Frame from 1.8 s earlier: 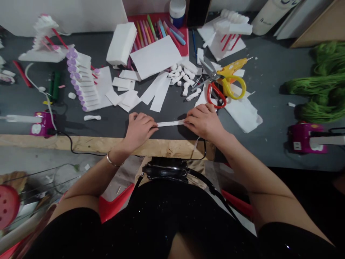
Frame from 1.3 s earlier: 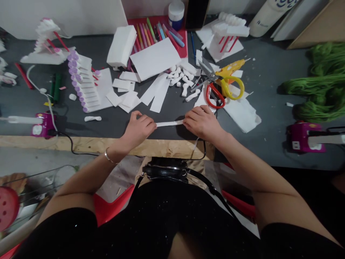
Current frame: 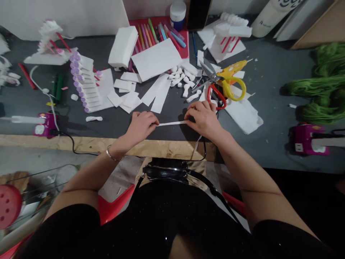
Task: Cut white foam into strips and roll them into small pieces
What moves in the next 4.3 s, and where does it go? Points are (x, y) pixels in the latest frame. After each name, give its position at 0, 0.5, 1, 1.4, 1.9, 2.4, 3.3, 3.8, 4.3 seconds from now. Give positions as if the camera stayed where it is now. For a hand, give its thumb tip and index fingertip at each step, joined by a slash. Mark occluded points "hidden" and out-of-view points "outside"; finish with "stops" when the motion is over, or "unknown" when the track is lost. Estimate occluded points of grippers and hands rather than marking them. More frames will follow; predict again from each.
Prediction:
narrow white foam strip: (172, 123) (170, 124) (169, 114) (179, 104) (178, 101) stops
left hand: (155, 124)/(156, 127) (154, 125)/(155, 128) (166, 116)/(167, 116) (177, 103)/(176, 104) (179, 101)/(177, 103) (173, 98)/(173, 100) (176, 102)/(175, 102) stops
right hand: (185, 119)/(186, 120) (182, 123)/(183, 124) (172, 116)/(170, 116) (178, 107)/(177, 109) (178, 104)/(177, 105) (174, 102)/(173, 104) (177, 105)/(173, 106) (175, 105)/(174, 108) (175, 101)/(175, 107)

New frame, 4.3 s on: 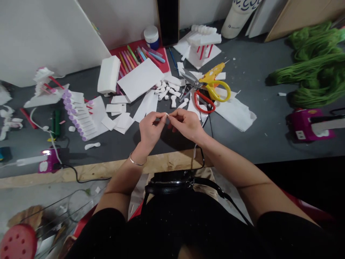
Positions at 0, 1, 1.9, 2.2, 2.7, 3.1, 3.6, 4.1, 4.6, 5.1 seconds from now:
right hand: (165, 117)/(167, 121) (168, 117)/(167, 117) stops

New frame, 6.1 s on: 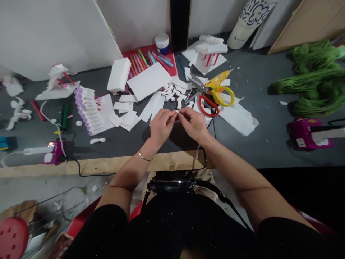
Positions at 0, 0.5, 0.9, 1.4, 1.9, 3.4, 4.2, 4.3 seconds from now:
left hand: (175, 115)/(176, 114) (176, 114)/(176, 112) (175, 113)/(174, 111) (172, 110)/(171, 109) (179, 115)/(176, 114) stops

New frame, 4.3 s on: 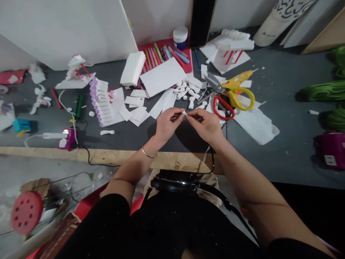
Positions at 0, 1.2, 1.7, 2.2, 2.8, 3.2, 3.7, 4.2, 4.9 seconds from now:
narrow white foam strip: (184, 113) (187, 108) (189, 95) stops
left hand: (183, 115)/(185, 112) (186, 110)/(187, 109) (190, 96)/(190, 94) (189, 96)/(187, 98) (189, 96)/(190, 94) (188, 96)/(188, 96) (189, 97)/(191, 97) (191, 95)/(191, 94) (190, 95)/(188, 95)
right hand: (187, 118)/(185, 118) (189, 111)/(186, 111) (190, 99)/(189, 100) (191, 99)/(188, 98) (193, 97)/(190, 97) (191, 98)/(189, 98) (192, 97)/(191, 97) (193, 96)/(194, 98) (191, 98)/(189, 98)

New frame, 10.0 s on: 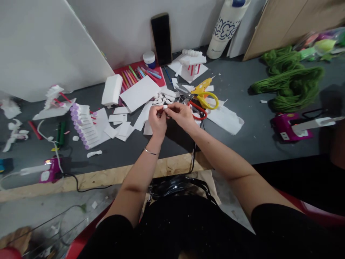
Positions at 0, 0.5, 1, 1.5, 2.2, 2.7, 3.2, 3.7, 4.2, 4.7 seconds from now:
right hand: (163, 110)/(164, 110) (167, 107)/(165, 107) (169, 107)/(169, 107) (171, 107)/(164, 101) (166, 112)/(163, 109) (168, 110)/(167, 108) (168, 112)/(164, 108) (170, 113)/(168, 107) (169, 110)/(168, 108) (169, 112)/(166, 106)

